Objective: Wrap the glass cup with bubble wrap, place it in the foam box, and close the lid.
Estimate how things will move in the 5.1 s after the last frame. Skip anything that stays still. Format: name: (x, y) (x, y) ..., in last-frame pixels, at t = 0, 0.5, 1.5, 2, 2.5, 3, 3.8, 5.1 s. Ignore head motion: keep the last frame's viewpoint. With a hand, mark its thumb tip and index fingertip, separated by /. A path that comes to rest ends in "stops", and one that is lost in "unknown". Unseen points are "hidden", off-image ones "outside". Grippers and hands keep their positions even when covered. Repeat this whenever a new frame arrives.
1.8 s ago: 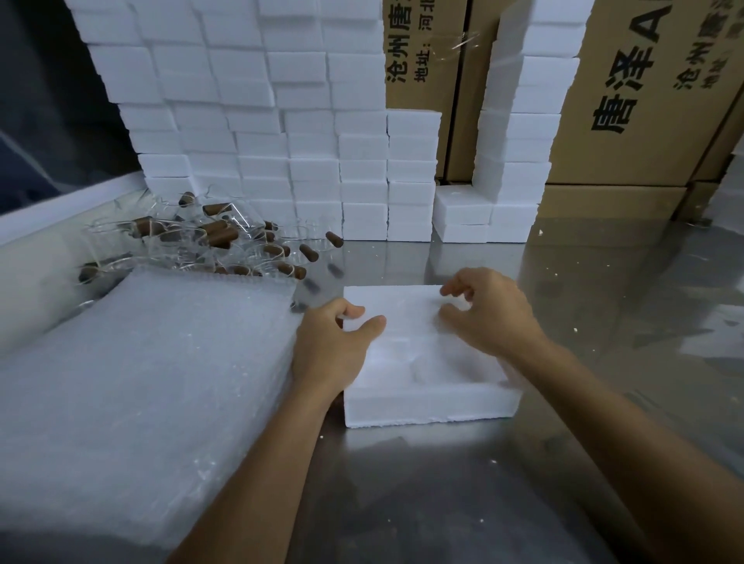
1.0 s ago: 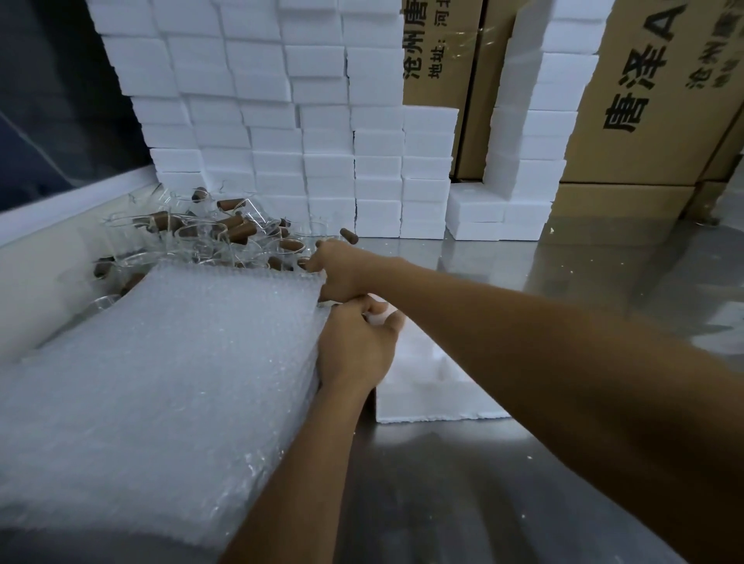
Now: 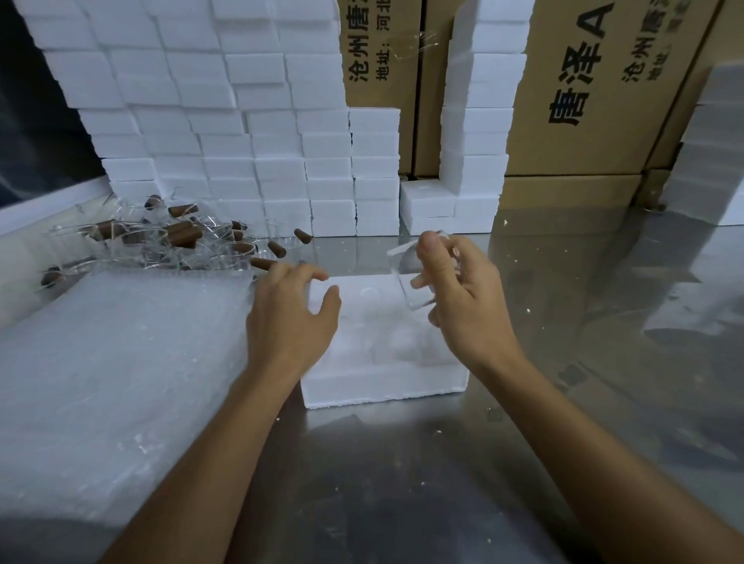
glass cup with wooden handle: (423, 274) (389, 295) (421, 273) (427, 272) (461, 255) (459, 250) (409, 301) (419, 292)
bubble wrap bag: (116, 378) (116, 378) (110, 377) (113, 373) (221, 340) (305, 275) (330, 273) (418, 310)
left hand: (335, 283)/(326, 273) (423, 342)/(392, 262) (210, 281)/(210, 274) (216, 279)/(198, 260) (376, 281)/(373, 293) (335, 301)/(368, 288) (371, 309)/(372, 249) (364, 271)/(366, 270)
right hand: (431, 233)/(414, 252) (380, 286)/(390, 273) (420, 307)/(433, 253) (399, 293)/(448, 263) (452, 238)/(466, 259) (495, 225)/(461, 264) (441, 245)/(413, 290) (429, 284)/(407, 290)

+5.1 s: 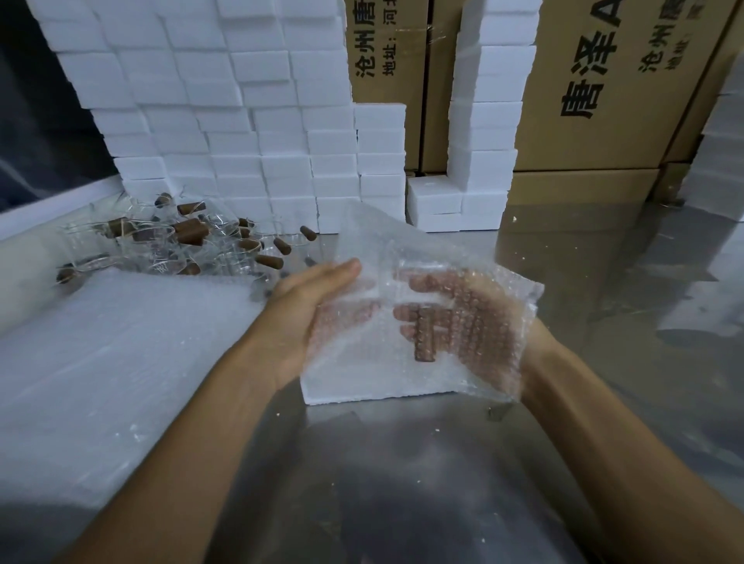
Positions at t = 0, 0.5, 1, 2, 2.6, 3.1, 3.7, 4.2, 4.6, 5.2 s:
glass cup with wooden handle: (416, 291) (381, 292) (375, 306) (387, 302) (389, 297) (377, 296) (381, 305) (389, 308) (408, 303) (416, 307)
bubble wrap bag: (418, 308) (434, 315) (427, 321) (406, 248) (422, 249) (393, 242) (384, 274) (387, 284) (409, 297) (416, 309)
left hand: (362, 269)/(366, 268) (414, 305)/(371, 265) (407, 280)/(368, 259) (381, 260)/(381, 252) (414, 296)/(404, 271) (402, 279)/(379, 262) (405, 297)/(409, 258) (412, 293)/(421, 249) (391, 280)/(401, 268) (400, 286)/(372, 279)

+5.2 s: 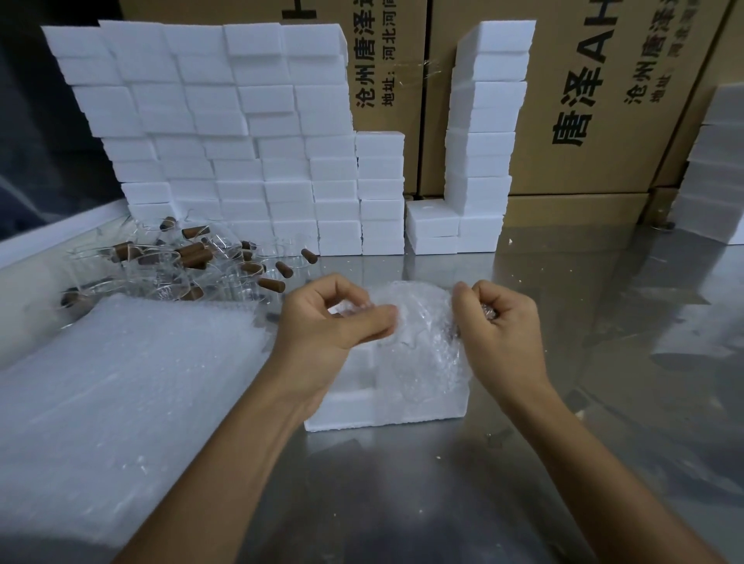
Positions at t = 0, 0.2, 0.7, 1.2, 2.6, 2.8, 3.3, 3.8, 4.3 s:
glass cup with wooden handle: (416, 335) (425, 335) (432, 341) (402, 319) (384, 345) (376, 345) (406, 316) (412, 340) (386, 308)
bubble wrap bag: (416, 337) (425, 335) (436, 337) (410, 319) (388, 345) (380, 345) (411, 316) (416, 337) (394, 307)
left hand: (401, 316)/(375, 309) (424, 313)/(424, 319) (471, 355)/(431, 365) (431, 329)/(399, 285) (407, 305)/(376, 327) (379, 275)/(371, 335) (372, 297)/(393, 291) (388, 352)/(405, 306) (379, 355)/(371, 281)
right hand: (460, 287)/(479, 334) (471, 281)/(490, 329) (478, 282)/(496, 329) (442, 282)/(420, 293) (368, 381)/(377, 336) (364, 394)/(370, 350) (401, 344)/(391, 299) (411, 381)/(379, 322) (391, 352)/(408, 276)

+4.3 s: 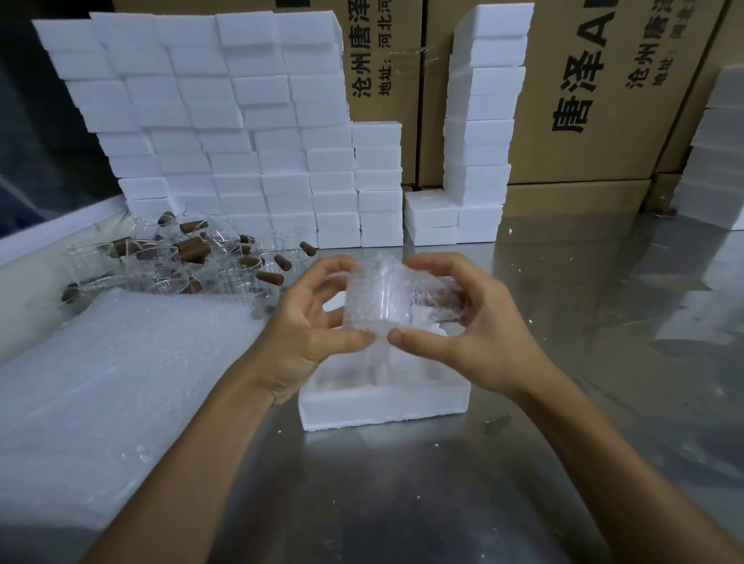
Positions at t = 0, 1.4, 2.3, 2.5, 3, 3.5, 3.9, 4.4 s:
glass cup with wooden handle: (381, 298) (387, 299) (374, 303) (365, 316) (356, 347) stops
bubble wrap bag: (389, 297) (395, 295) (380, 301) (371, 314) (361, 344) stops
left hand: (375, 344)/(367, 271) (375, 297)/(370, 285) (390, 336)/(363, 274) (387, 350)/(352, 297) (366, 380)/(336, 336) (367, 364)/(342, 321) (379, 357)/(345, 325) (379, 356)/(345, 319)
right hand: (387, 340)/(403, 265) (417, 285)/(423, 268) (426, 283)/(434, 274) (416, 287)/(421, 273) (398, 321)/(402, 324) (397, 327)/(397, 329) (403, 332)/(398, 327) (406, 335)/(401, 332)

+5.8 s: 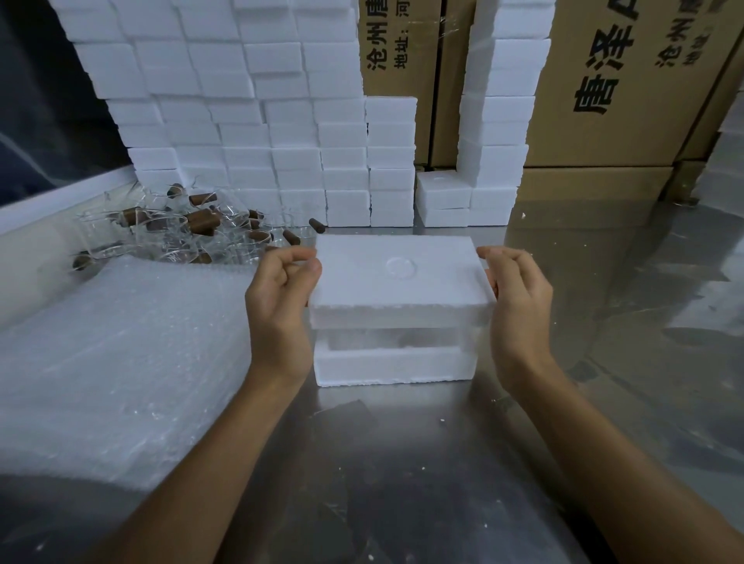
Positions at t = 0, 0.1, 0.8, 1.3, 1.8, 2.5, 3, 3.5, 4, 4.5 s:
white foam box base: (395, 355) (395, 355) (395, 355) (395, 355) (395, 355) (395, 355) (394, 368) (391, 369) (392, 333) (361, 338)
white foam box lid: (399, 278) (399, 283) (395, 302) (397, 306) (396, 308) (394, 309) (395, 309) (394, 311) (404, 286) (366, 289)
left hand: (314, 261)/(322, 255) (318, 265)/(326, 261) (331, 298)/(329, 291) (341, 296)/(342, 282) (356, 326)/(339, 285) (350, 332)/(336, 284) (353, 365)/(336, 286) (347, 361)/(338, 281) (349, 302)/(311, 281) (378, 282)/(360, 296)
right hand: (492, 256)/(475, 256) (485, 257)/(471, 258) (469, 292)/(462, 276) (458, 288)/(457, 283) (430, 301)/(436, 273) (426, 303)/(435, 278) (426, 301)/(436, 278) (449, 374)/(442, 295) (436, 353)/(456, 284) (391, 390)/(417, 291)

